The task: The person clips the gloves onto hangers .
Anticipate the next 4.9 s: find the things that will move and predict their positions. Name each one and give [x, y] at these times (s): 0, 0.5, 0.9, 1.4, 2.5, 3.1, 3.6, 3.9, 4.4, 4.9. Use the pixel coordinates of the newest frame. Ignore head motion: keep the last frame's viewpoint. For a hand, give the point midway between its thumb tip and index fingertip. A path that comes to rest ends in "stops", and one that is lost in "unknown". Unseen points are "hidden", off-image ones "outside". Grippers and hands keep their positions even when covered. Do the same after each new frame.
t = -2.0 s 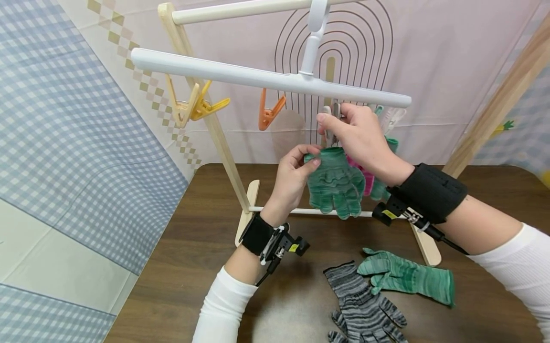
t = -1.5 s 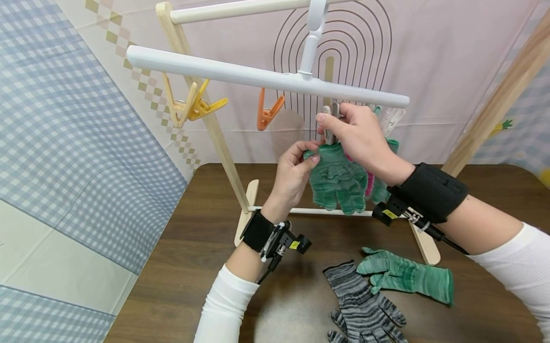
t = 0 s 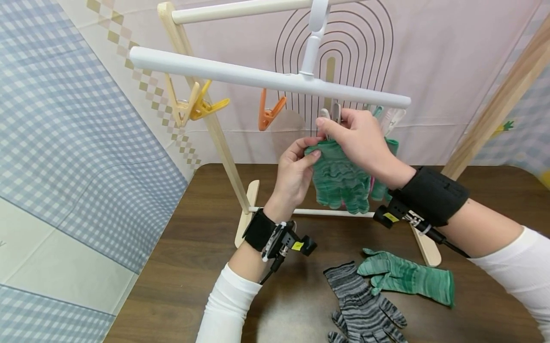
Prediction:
left hand: [319, 147] [317, 148] [315, 148] [311, 156] [303, 168] [297, 173] [289, 169] [285, 163] [284, 154] [284, 148]
right hand: [323, 127] [325, 135] [332, 138] [329, 140] [338, 146] [345, 148] [355, 150] [360, 158] [373, 166] [392, 174]

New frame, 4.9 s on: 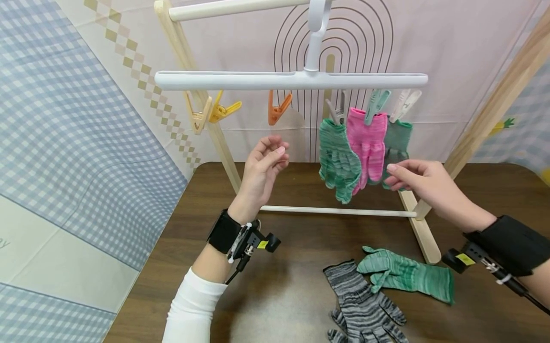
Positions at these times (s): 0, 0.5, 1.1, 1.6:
left hand: [283, 145] [286, 140] [286, 135] [283, 131]
right hand: [391, 171] [402, 187] [411, 210] [411, 238]

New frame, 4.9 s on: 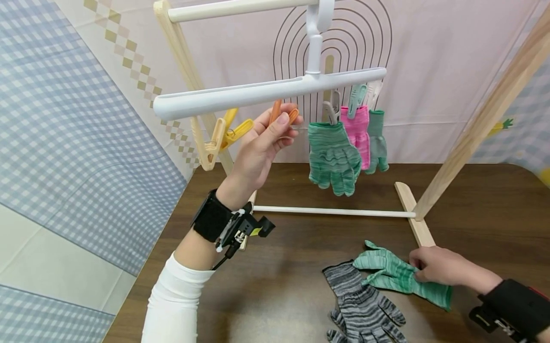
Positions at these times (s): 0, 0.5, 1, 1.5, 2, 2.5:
green knit glove: [402, 273] [407, 279] [408, 277] [409, 271] [407, 257] hidden
right hand: [418, 275] [425, 277] [423, 275] [423, 267] [423, 248] unknown

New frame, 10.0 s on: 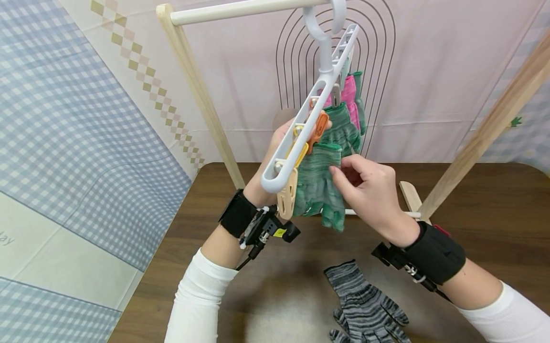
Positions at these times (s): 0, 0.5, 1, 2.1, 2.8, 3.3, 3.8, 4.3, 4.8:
left hand: [321, 122] [320, 121] [318, 116] [316, 120] [279, 183] [294, 126] [286, 132] [289, 144] [289, 143]
right hand: [338, 171] [337, 174] [337, 183] [339, 199] [342, 205] [345, 208] stops

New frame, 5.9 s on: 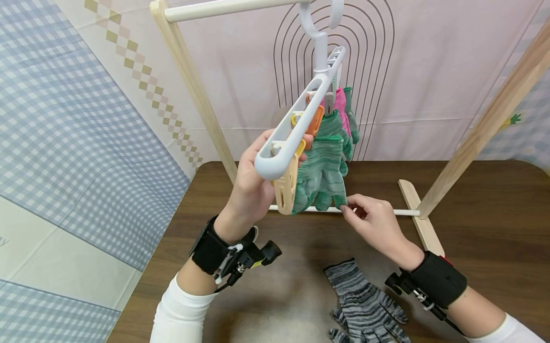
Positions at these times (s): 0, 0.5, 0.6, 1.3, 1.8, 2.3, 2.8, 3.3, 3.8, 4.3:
right hand: [345, 208] [345, 208] [345, 208] [345, 209] [345, 210] [346, 213] [345, 226] [340, 247] [340, 263] [346, 266]

